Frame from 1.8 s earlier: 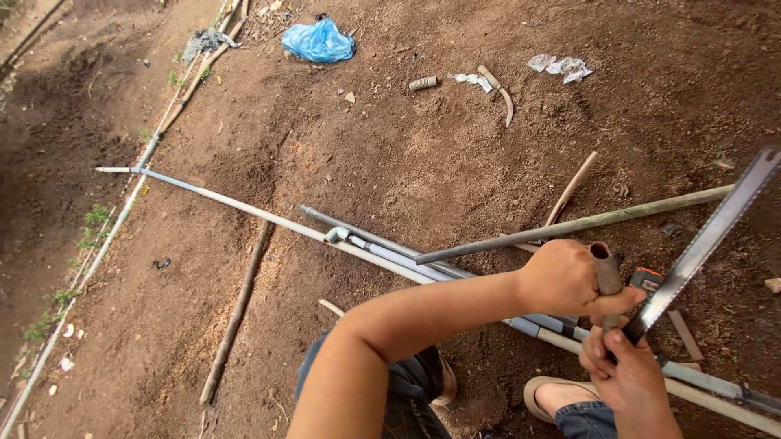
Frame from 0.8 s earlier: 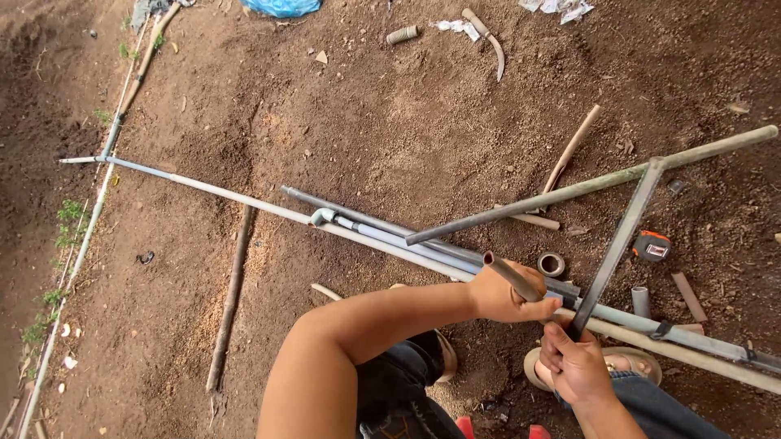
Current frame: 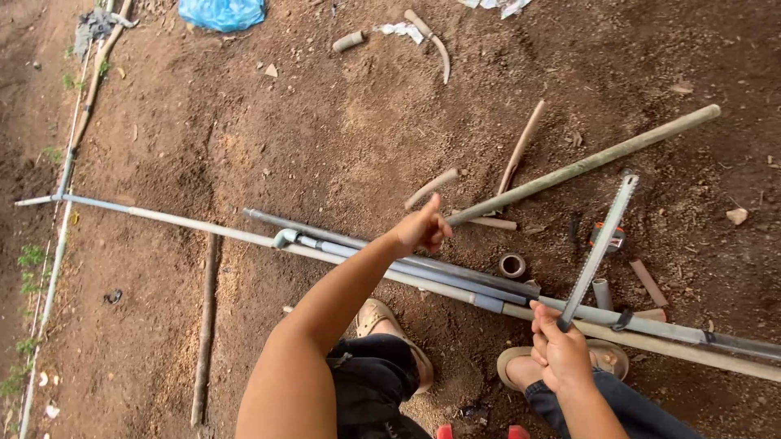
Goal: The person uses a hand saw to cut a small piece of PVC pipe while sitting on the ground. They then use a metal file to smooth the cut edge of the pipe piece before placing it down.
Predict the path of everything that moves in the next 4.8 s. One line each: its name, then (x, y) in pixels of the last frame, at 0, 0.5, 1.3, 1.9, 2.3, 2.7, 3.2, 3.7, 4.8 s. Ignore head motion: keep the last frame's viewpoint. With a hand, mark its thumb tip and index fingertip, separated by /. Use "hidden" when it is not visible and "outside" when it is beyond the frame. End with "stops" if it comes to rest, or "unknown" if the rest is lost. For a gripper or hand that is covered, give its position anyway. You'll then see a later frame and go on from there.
hacksaw blade with black grip: (599, 250) (601, 247) (611, 239) (627, 154) (649, 168) (664, 190) (642, 182) (511, 251) (629, 246)
longer brownish PVC pipe piece: (520, 149) (525, 141) (535, 110) (509, 217) (530, 254) (519, 277) (510, 262) (470, 250) (480, 291)
left hand: (434, 193)/(448, 235) (514, 179)/(505, 170) (516, 151)/(521, 153) (486, 260)/(476, 270) (495, 279)/(486, 299) (487, 297)/(500, 297) (489, 274)/(499, 274) (462, 252)/(472, 263) (478, 315)/(495, 300)
right hand: (541, 310)/(531, 305) (546, 311)/(539, 309) (553, 306)/(545, 304) (523, 255)/(524, 246) (513, 253)/(518, 256) (547, 255)/(537, 245) (548, 259)/(531, 254) (519, 333)/(498, 362) (545, 320)/(557, 303)

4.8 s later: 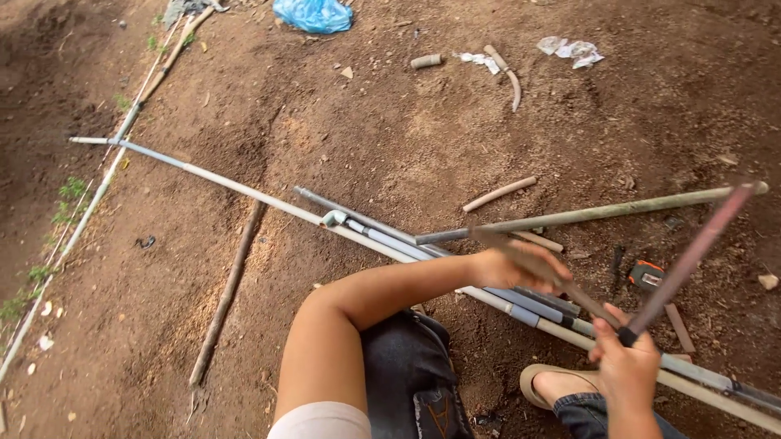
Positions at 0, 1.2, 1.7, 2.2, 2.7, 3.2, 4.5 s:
hacksaw blade with black grip: (688, 262) (553, 254) (549, 261) (540, 255) (547, 252) (538, 257) (529, 273)
longer brownish PVC pipe piece: (547, 276) (520, 256) (522, 253) (515, 255) (503, 245) (497, 242) (507, 238)
left hand: (545, 293)/(569, 279) (524, 267)/(513, 273) (530, 262)/(514, 269) (522, 267)/(510, 270) (495, 265)/(510, 256) (508, 259)/(503, 257) (510, 241)/(497, 253)
right hand: (594, 321)/(606, 309) (544, 326)/(528, 324) (541, 325)/(523, 326) (539, 326)/(525, 326) (550, 329)/(537, 320) (549, 326)/(536, 321) (536, 335)/(529, 338)

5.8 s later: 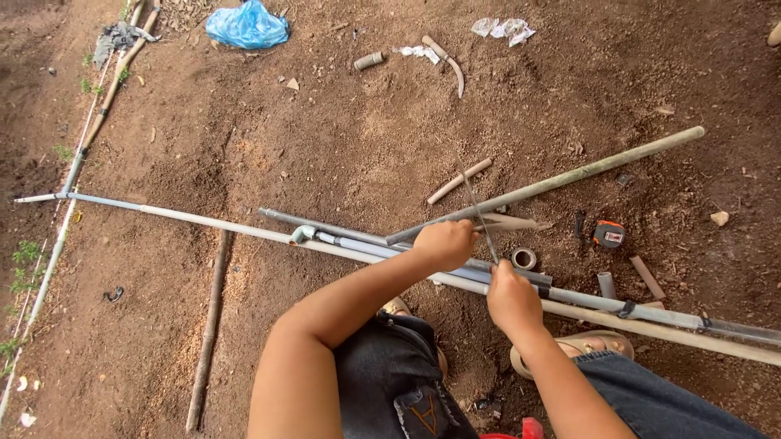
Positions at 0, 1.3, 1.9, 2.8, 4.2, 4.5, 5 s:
hacksaw blade with black grip: (478, 213) (490, 207) (487, 230) (501, 221) (472, 233) (474, 222) (469, 202)
longer brownish PVC pipe piece: (471, 228) (489, 234) (471, 209) (493, 227) (443, 194) (448, 191) (451, 188)
left hand: (477, 235)/(464, 242) (483, 241)/(476, 243) (471, 222)/(463, 230) (489, 235)/(479, 244) (445, 207)/(436, 215) (447, 205)/(440, 211) (452, 203)/(444, 211)
right hand: (496, 270)/(494, 279) (500, 262)/(503, 276) (506, 286)/(499, 294) (511, 257)/(506, 265) (489, 280)/(488, 289) (490, 274)/(491, 283) (496, 257)/(495, 272)

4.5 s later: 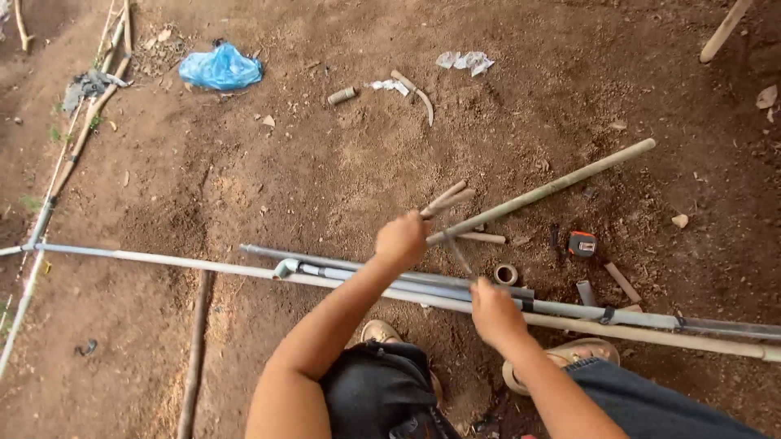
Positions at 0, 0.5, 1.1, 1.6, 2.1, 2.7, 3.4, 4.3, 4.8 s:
hacksaw blade with black grip: (451, 244) (445, 225) (446, 246) (464, 234) (457, 247) (463, 228) (458, 223) (462, 227) (456, 232)
longer brownish PVC pipe piece: (423, 216) (426, 213) (422, 224) (462, 257) (442, 234) (464, 254) (462, 248) (465, 253) (456, 242)
left hand: (424, 229)/(417, 235) (428, 228)/(422, 235) (425, 237)/(415, 241) (455, 268)/(452, 273) (438, 250)/(433, 254) (463, 261)/(451, 264) (461, 253)/(446, 258) (466, 261)/(453, 263) (456, 252)/(449, 258)
right hand: (471, 293)/(474, 302) (476, 276)/(476, 290) (468, 291)/(468, 302) (471, 275)/(472, 276) (475, 289)/(475, 290) (476, 277)/(478, 289) (472, 269)/(472, 279) (473, 269)/(474, 283) (471, 279)/(471, 290)

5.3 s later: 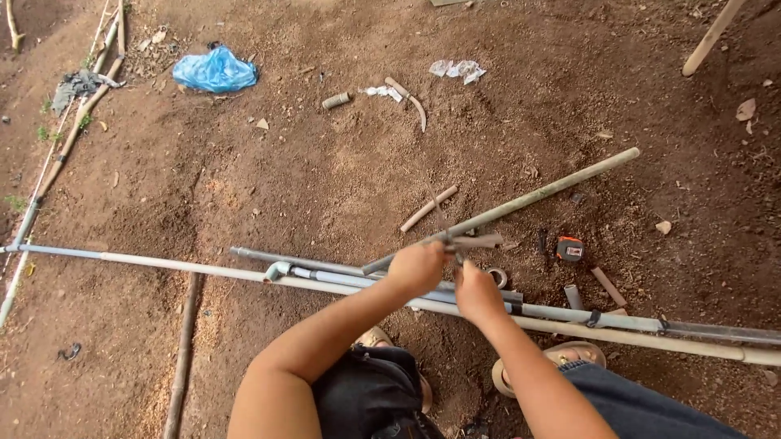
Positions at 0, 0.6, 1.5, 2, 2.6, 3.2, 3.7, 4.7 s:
hacksaw blade with black grip: (445, 228) (443, 259) (459, 229) (456, 257) (460, 234) (463, 269) (456, 257) (494, 157)
longer brownish PVC pipe piece: (448, 246) (412, 218) (456, 245) (428, 223) (460, 255) (425, 217) (416, 228) (448, 257)
left hand: (441, 255)/(434, 260) (405, 231)/(404, 234) (458, 253)/(444, 257) (433, 233)/(425, 240) (458, 262)/(448, 268) (426, 220)/(421, 233) (438, 234)/(426, 236) (460, 262)/(464, 256)
right hand: (457, 275)/(458, 284) (467, 314)/(467, 331) (468, 268)/(472, 282) (482, 314)/(480, 318) (470, 280)/(471, 289) (489, 337)/(485, 341) (470, 301)/(465, 310) (482, 262)/(483, 248)

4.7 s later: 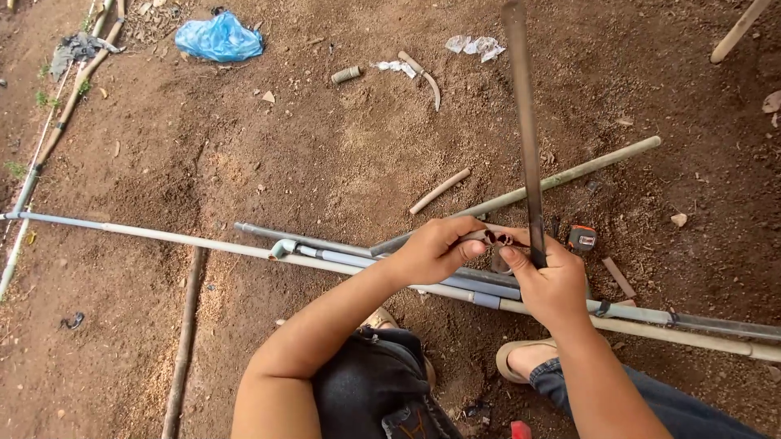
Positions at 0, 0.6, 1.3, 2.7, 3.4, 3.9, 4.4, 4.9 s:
hacksaw blade with black grip: (527, 134) (524, 144) (487, 177) (608, 143) (597, 155) (589, 163) (567, 172) (624, 135)
longer brownish PVC pipe piece: (470, 238) (460, 239) (463, 256) (477, 267) (482, 260) (483, 255) stops
small brownish PVC pipe stub: (502, 252) (506, 259) (522, 314) (524, 271) (523, 294) (523, 299) (519, 303) (533, 260)
left hand: (483, 244)/(487, 237) (489, 255)/(491, 237) (487, 283)/(492, 266) (506, 287)/(510, 267) (519, 272)/(519, 257) (515, 269)/(508, 262) (517, 274)/(509, 268) (509, 254)/(502, 252)
right hand: (505, 245)/(507, 231) (499, 260)/(503, 244) (501, 289)/(491, 290) (515, 267)/(527, 242) (516, 271)/(519, 256) (513, 279)/(522, 263) (510, 282)/(516, 275) (546, 238)/(548, 232)

